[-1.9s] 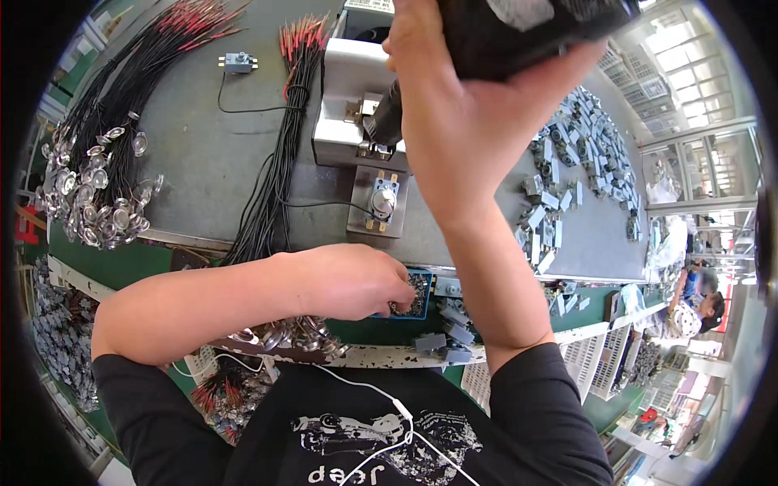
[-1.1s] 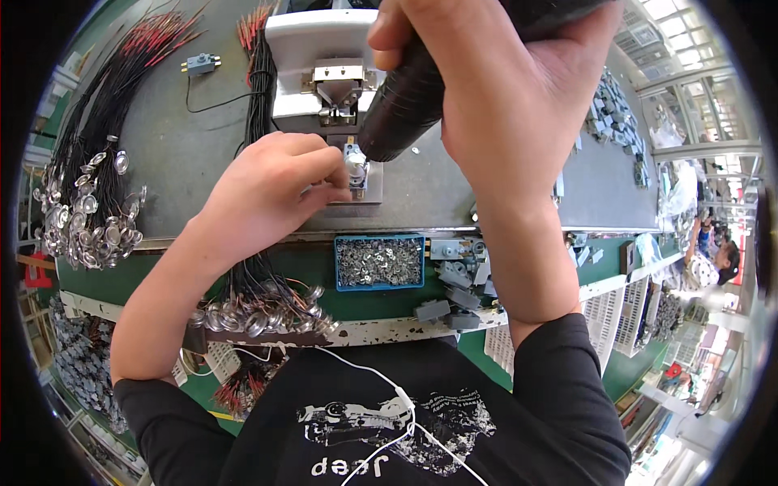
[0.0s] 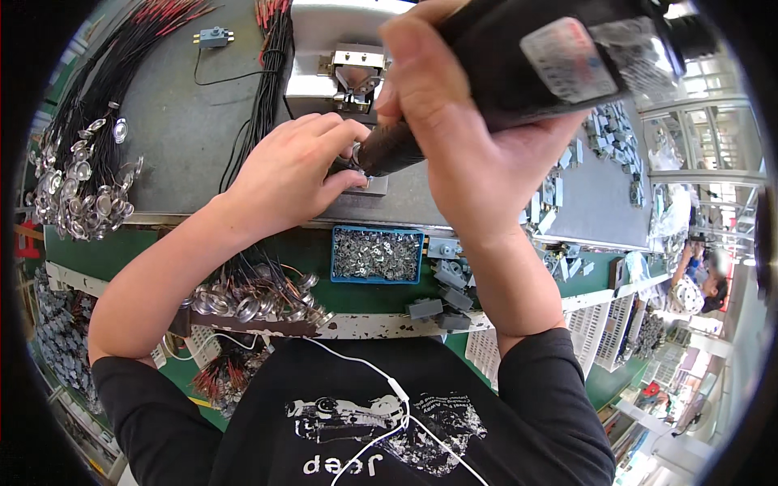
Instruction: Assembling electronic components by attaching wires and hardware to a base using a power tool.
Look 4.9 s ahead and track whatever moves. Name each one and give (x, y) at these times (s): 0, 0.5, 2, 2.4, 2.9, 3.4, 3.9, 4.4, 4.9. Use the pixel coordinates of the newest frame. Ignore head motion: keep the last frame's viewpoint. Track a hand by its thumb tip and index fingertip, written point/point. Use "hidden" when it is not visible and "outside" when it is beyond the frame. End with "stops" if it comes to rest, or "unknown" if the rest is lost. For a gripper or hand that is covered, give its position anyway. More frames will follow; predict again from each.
black electric screwdriver: (517, 75) (466, 56) (516, 43) stops
blue-grey thermostat base with wire: (356, 168) (356, 171) (170, 52) stops
metal disc with black wire: hidden hidden hidden hidden hidden (217, 299) (223, 306) (231, 302) (264, 287)
left hand: (356, 174)/(352, 145) (360, 171)/(357, 139) (250, 221)/(254, 212) (225, 253)/(234, 225) (210, 239)/(220, 233) (202, 246)/(206, 237) (218, 287)/(228, 262) (218, 298)/(224, 254) (234, 283)/(251, 247)
right hand: (355, 36)/outside (284, 82)/(312, 21) (450, 154)/(425, 110) (385, 198)/(341, 161) (376, 189)/(333, 153) (353, 196)/(333, 154) (295, 299)/(266, 278) (272, 301)/(235, 262) (302, 267)/(272, 202)

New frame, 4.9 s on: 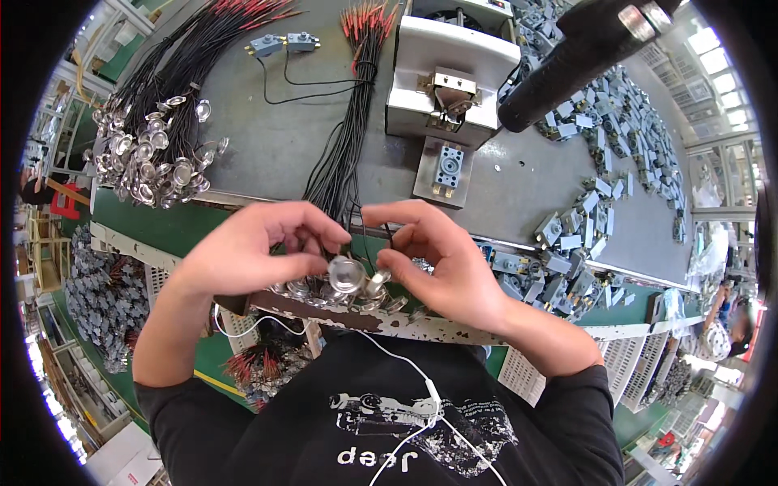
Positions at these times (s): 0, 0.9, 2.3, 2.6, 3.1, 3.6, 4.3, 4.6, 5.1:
metal disc with black wire: (346, 275) (304, 238) (499, 173) (485, 168) (473, 203) (470, 198) (471, 194) (457, 208) (436, 216)
left hand: (318, 267)/(340, 236) (292, 226)/(313, 188) (424, 186)/(437, 171) (427, 188)/(433, 175) (415, 195)/(436, 191) (414, 201)/(436, 197) (413, 204)/(431, 193) (406, 208)/(427, 214) (408, 234)/(425, 216)
right hand: (387, 261)/(371, 198) (351, 305)/(355, 253) (486, 184)/(495, 149) (494, 163)/(474, 147) (468, 221)/(457, 186) (468, 205)/(449, 180) (466, 209)/(457, 179) (455, 210)/(441, 190) (463, 212)/(471, 164)

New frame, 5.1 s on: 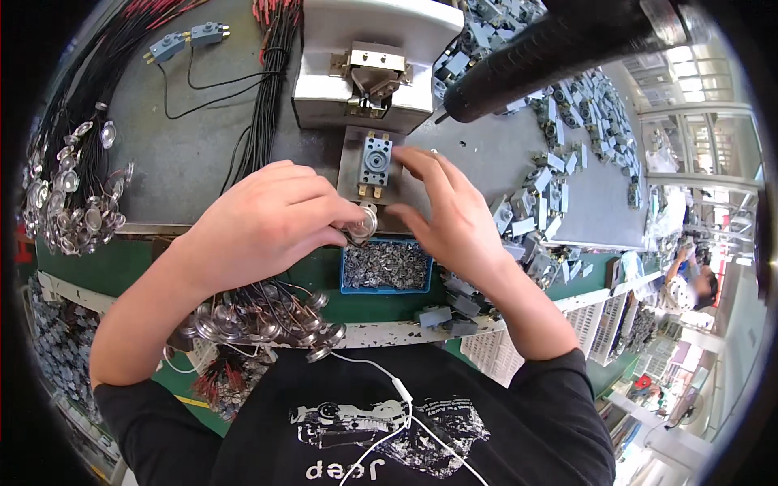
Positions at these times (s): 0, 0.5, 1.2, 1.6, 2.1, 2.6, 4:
black electric screwdriver: (553, 51) (553, 51) (470, 40) outside outside (491, 21) (439, 49)
metal disc with black wire: (362, 222) (368, 157) stops
left hand: (333, 247)/(348, 226) (350, 177)/(355, 153) (352, 176)/(353, 161) stops
right hand: (394, 208)/(399, 153) (653, 106)/(686, 84) outside outside unknown

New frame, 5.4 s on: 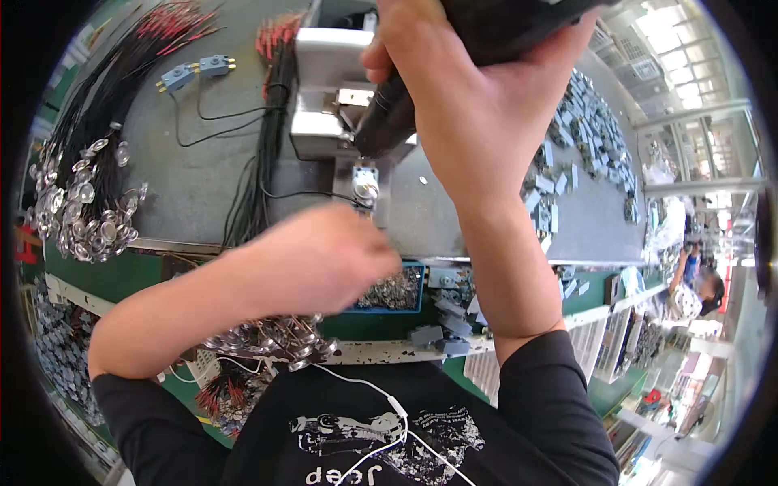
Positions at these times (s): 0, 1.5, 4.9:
black electric screwdriver: (468, 43) (476, 99) (529, 77)
blue-grey thermostat base: (365, 185) (359, 197) (172, 122)
left hand: (363, 276)/(373, 272) (341, 217)/(331, 197) (222, 282)/(268, 244)
right hand: (354, 3)/outside (365, 88)/(440, 3) (553, 148)/(560, 127)

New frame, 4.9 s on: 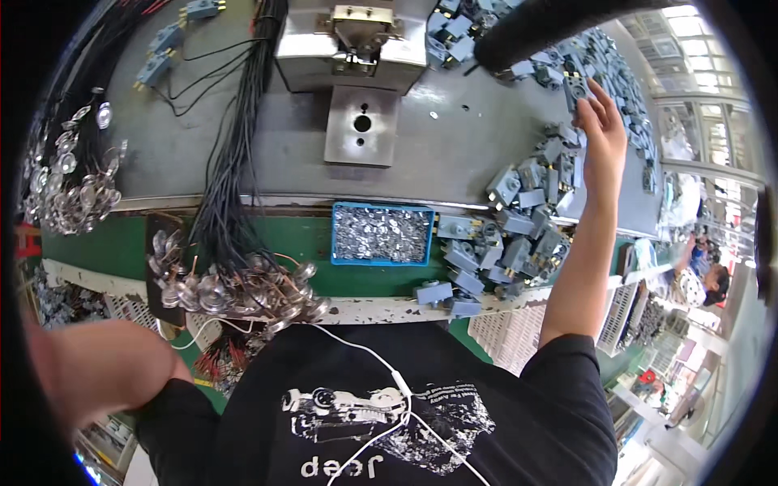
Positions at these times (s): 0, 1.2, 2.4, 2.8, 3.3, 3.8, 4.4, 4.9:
blue-grey thermostat base: (576, 91) (384, 121) (383, 110) stops
metal disc with black wire: hidden hidden hidden (463, 125) (431, 171) (427, 173) (386, 178) (377, 127)
left hand: (200, 230)/(256, 175) (262, 258)/(275, 245) (324, 215)/(345, 202) (348, 152)/(377, 134) (343, 175)/(366, 164) (349, 169)/(371, 155) (339, 208)/(359, 195) (359, 143)/(364, 122)
right hand: (580, 103)/(587, 83) (376, 156)/(375, 106) (408, 274)/(388, 206) (444, 143)/(465, 96) (423, 187)/(397, 151) (422, 195)/(407, 140) (383, 200)/(360, 172) unknown

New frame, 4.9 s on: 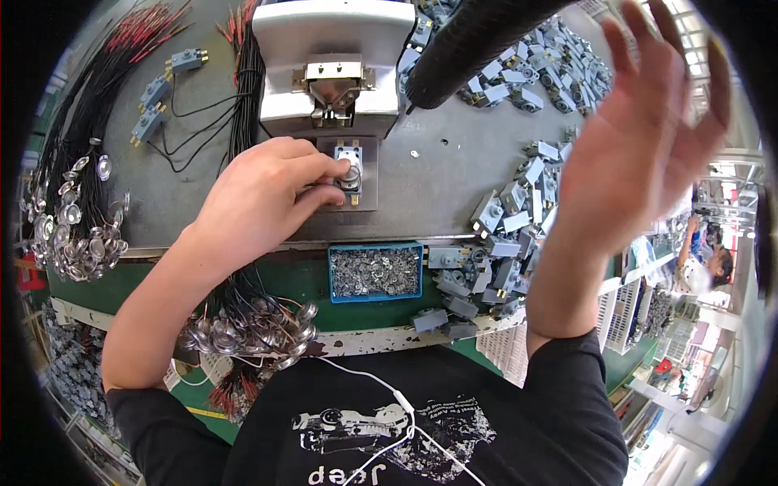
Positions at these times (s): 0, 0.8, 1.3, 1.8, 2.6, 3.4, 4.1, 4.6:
black electric screwdriver: (474, 43) outside outside (465, 28) (428, 22) (367, 42) outside (512, 12)
metal disc with black wire: (349, 175) (334, 170) (326, 168) (331, 171) (329, 173) (331, 183) (326, 173) (326, 173)
left hand: (334, 193)/(337, 172) (340, 192)/(334, 174) (342, 193)/(335, 173) (343, 195)/(337, 173) (342, 191)/(333, 169) (341, 191)/(333, 164) (361, 292)/(365, 283) (366, 289)/(372, 283)
right hand: (655, 53)/(690, 32) outside unknown

